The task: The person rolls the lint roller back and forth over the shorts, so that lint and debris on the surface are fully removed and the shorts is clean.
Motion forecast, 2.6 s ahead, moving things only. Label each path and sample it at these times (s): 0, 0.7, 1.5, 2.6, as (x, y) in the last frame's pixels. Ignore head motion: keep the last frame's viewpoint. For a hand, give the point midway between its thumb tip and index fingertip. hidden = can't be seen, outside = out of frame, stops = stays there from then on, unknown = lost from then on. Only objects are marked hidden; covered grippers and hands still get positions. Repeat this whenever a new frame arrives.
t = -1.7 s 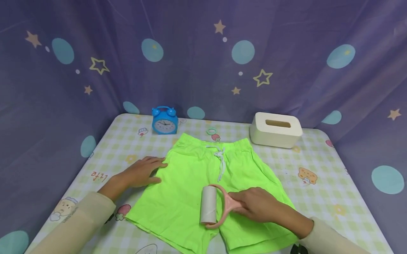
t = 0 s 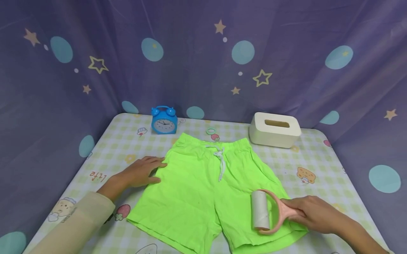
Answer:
pink lint roller: (272, 211) (294, 214) (304, 198) (298, 171)
right hand: (278, 210) (301, 214) (314, 202) (305, 176)

